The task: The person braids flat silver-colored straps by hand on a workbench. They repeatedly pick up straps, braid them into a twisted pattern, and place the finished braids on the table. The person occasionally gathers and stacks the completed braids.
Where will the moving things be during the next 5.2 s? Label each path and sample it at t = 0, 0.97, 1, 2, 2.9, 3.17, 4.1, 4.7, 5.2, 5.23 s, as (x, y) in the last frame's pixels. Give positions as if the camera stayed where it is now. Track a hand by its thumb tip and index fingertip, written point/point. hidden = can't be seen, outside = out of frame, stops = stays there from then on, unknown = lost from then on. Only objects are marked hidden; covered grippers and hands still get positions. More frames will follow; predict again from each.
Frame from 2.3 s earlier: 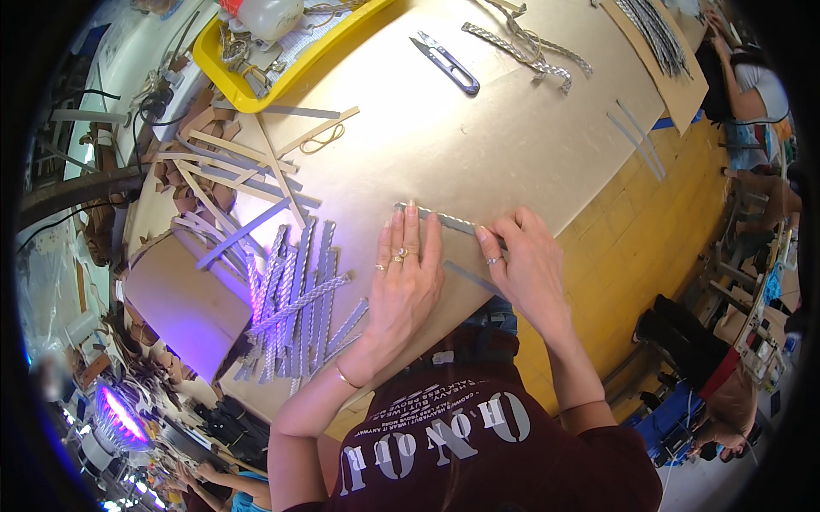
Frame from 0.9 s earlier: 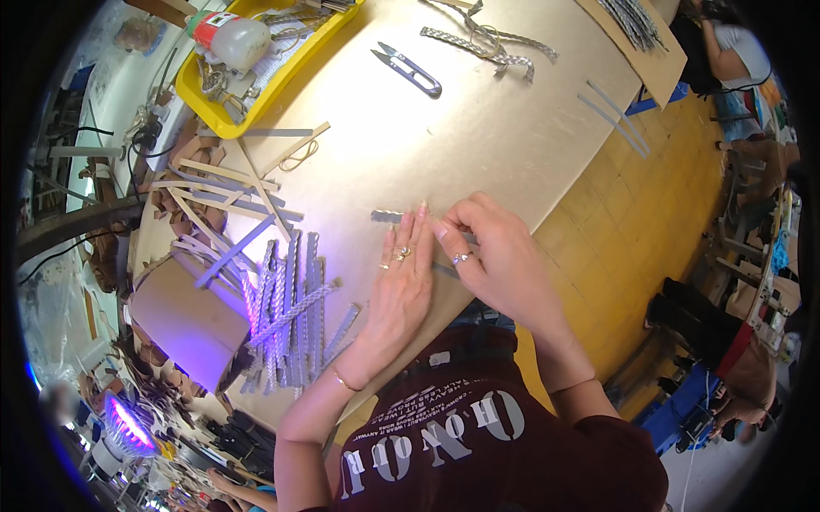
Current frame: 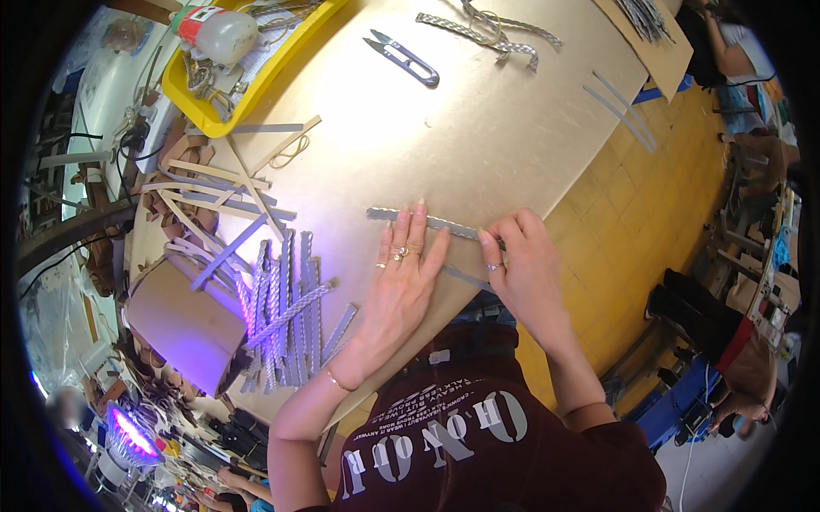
silver braided strap with gray backing: (438, 224) (438, 228) (438, 228) (442, 223) (442, 221) (444, 222) (443, 221) (429, 242) (275, 341) (274, 341)
left hand: (420, 268)/(441, 226) (422, 273)/(454, 237) (421, 273)/(455, 237) (428, 266)/(462, 226) (460, 278)/(477, 231) (458, 278)/(477, 229) (464, 278)/(491, 238) (431, 243)/(421, 234) (277, 336)/(259, 327) (298, 334)/(281, 324)
right hand: (484, 235)/(495, 237) (484, 237)/(498, 239) (484, 237)/(498, 239) (502, 244)/(511, 248) (506, 245)/(515, 247) (508, 245)/(516, 251) (509, 240)/(522, 249) (546, 158)/(572, 158) (543, 23)/(548, 20) (550, 23)/(555, 20)

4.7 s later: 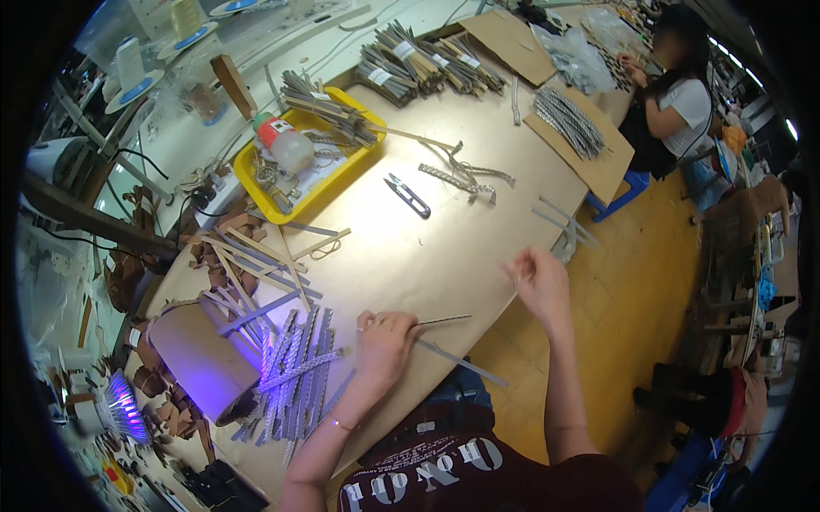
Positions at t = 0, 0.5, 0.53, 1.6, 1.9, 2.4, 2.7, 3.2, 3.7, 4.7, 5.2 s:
silver braided strap with gray backing: (418, 324) (305, 370) (307, 368) (297, 372) stops
silver braided strap: hidden hidden hidden (453, 241) (457, 267) (444, 299) (411, 304) (413, 332) (419, 307) (429, 331) (459, 343)
rubber-banded bunch of silver braids: (457, 179) (457, 179) (457, 179) (424, 245) (409, 225) (404, 230) stops
left hand: (419, 332)/(412, 324) (287, 385)/(275, 373) (306, 386)/(295, 373) (415, 262)/(436, 253) (400, 199)/(405, 190) (389, 286)/(415, 276) (380, 293)/(380, 277) (374, 284)/(378, 281) (332, 300)/(352, 288) (432, 332)/(442, 345) (457, 391)/(447, 393)
right hand: (504, 265)/(524, 263) (505, 164)/(510, 161) (510, 163)/(515, 161) (469, 245)/(465, 239) (481, 278)/(476, 275) (464, 307)/(455, 304) (445, 327)/(447, 333) (437, 374)/(441, 371) (459, 324)/(446, 307) (409, 335)/(412, 303) (442, 321)/(450, 357)

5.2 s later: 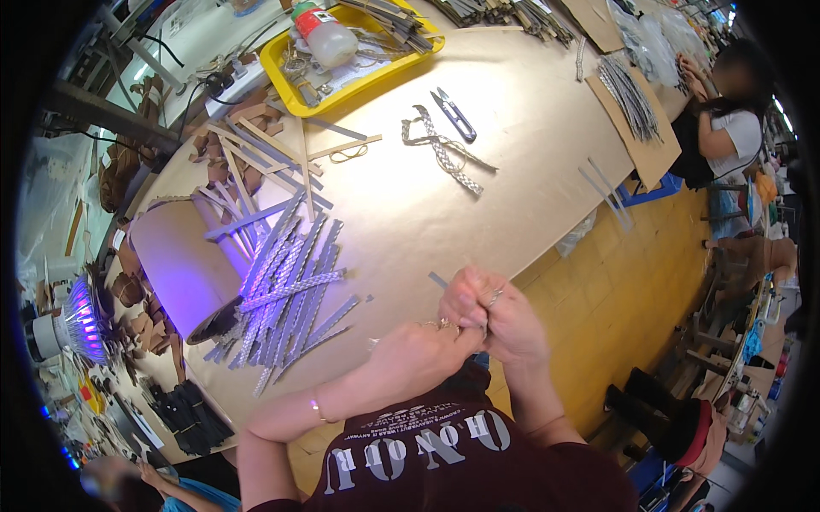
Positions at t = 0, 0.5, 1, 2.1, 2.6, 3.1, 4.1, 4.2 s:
silver braided strap: (486, 289) (518, 306) hidden (464, 247) (443, 253) (449, 244) (442, 244) (442, 244)
flat gray backing strip: (603, 196) (603, 196) (603, 196) hidden (595, 188) (597, 189) (510, 234) (492, 240)
left hand: (466, 343)/(454, 343) (503, 370)/(478, 370) (489, 322)/(486, 310) (416, 233)/(405, 222) (426, 287)/(434, 262) (455, 294)/(456, 246) (449, 289)/(442, 241) (448, 288)/(442, 242)
right hand: (473, 259)/(474, 303) (537, 204)/(523, 237) (499, 190)/(483, 180) (580, 177)/(587, 175) (594, 184)/(605, 192) (594, 181)/(607, 191) (503, 229)/(503, 231) (482, 236)/(481, 240)

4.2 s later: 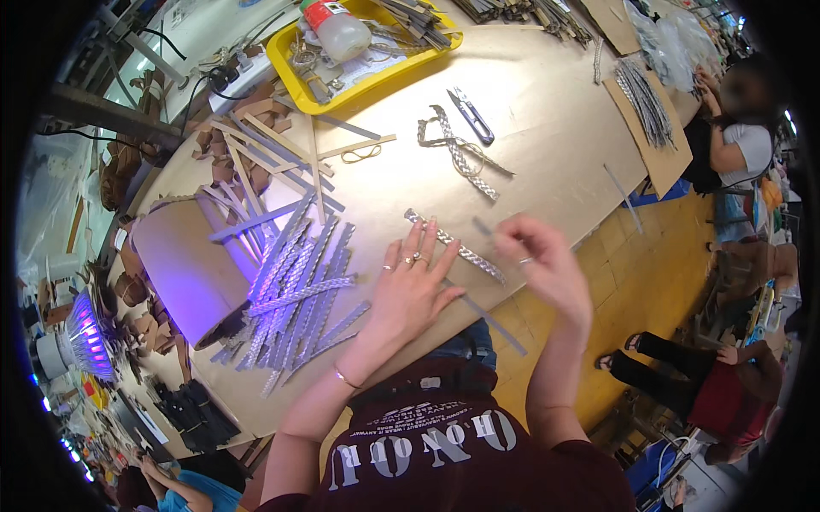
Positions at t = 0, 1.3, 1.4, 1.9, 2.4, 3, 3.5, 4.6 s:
flat gray backing strip: (507, 246) (475, 193) (473, 202) (470, 231) stops
bundle of backed silver braids: (291, 297) (282, 318) (282, 318) (282, 325) (289, 328) (281, 341) (269, 353) (255, 345)
left hand: (459, 289)/(455, 242) (369, 327)/(291, 278) (363, 336)/(281, 288) (344, 331)/(274, 302) (349, 343)/(281, 300) (341, 346)/(277, 301) (326, 362)/(268, 315) (280, 348)/(263, 312)
right hand: (497, 240)/(496, 244) (475, 178)/(480, 179) (477, 183)/(482, 179) (286, 279)/(274, 259) (353, 232)/(350, 221) (311, 294)/(309, 264) (289, 332)/(285, 314) (300, 301)/(290, 307)

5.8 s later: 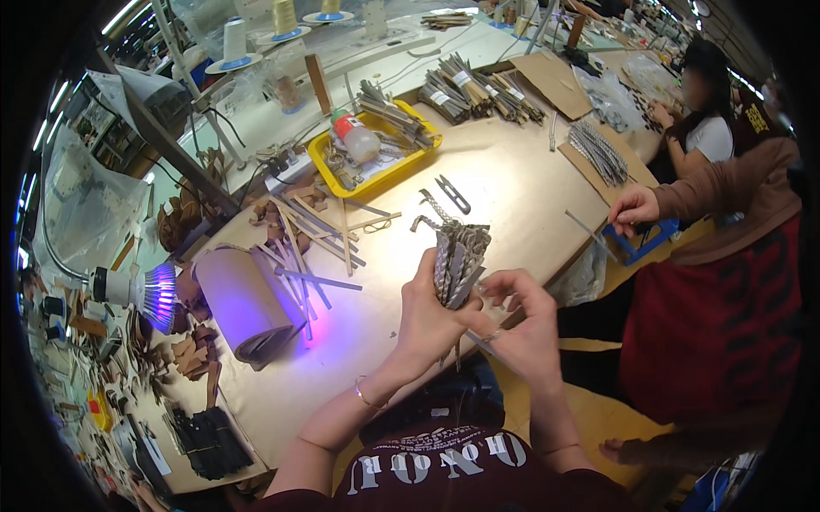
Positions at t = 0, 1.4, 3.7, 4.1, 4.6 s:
bundle of backed silver braids: (454, 279) (466, 301) (689, 388) (700, 357) (697, 304)
left hand: (477, 295)/(459, 263) (479, 313)/(457, 293) (686, 420)/(712, 373) (634, 365)/(653, 346) (372, 333)/(376, 331)
right hand: (462, 312)/(489, 288) (476, 283)/(481, 292) (630, 369)/(653, 357) (659, 346)/(671, 341) (662, 311)/(664, 304)

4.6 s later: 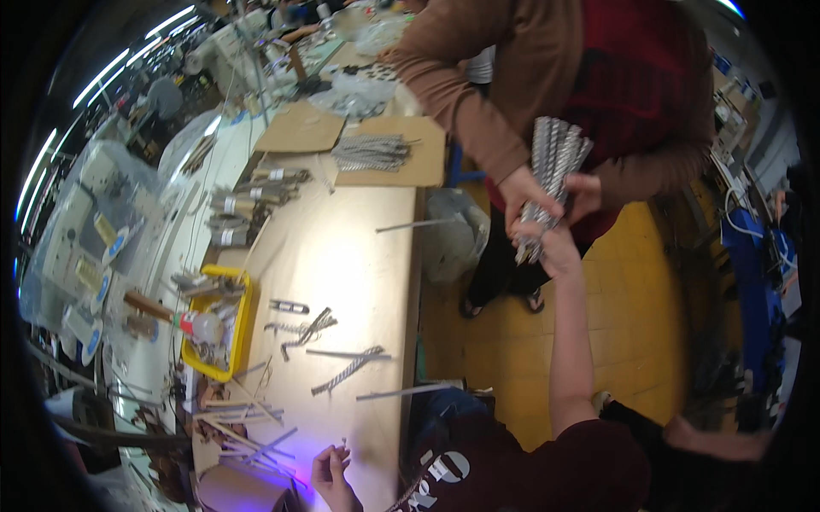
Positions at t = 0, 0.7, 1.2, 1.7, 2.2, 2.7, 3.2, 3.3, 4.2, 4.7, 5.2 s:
silver braided strap: (347, 371) (347, 371) (346, 388) (349, 387) (349, 385) (347, 386) (344, 384) (347, 375) (347, 365) (355, 370) (351, 372)
flat gray backing strip: (350, 355) (350, 355) (342, 368) (314, 342) (332, 397) (330, 398) (321, 395) (321, 397) (322, 407) (329, 401) (329, 402)
left hand: (331, 451)/(335, 447) (338, 416)/(318, 407) (323, 404)/(323, 402) (322, 413)/(328, 411) (329, 416)/(328, 414) (340, 424)/(327, 416) (342, 426)/(327, 416) (342, 426)/(328, 417) (350, 430)/(329, 415) stops
right hand: (522, 224)/(521, 214) (434, 280)/(432, 274) (332, 356)/(341, 341) (334, 341)/(325, 332) (325, 404)/(334, 398) (331, 402)/(340, 396) (340, 391)/(329, 391) (345, 391)/(322, 397) (327, 409)/(332, 402) (328, 404)/(341, 400) (329, 405)/(339, 401)

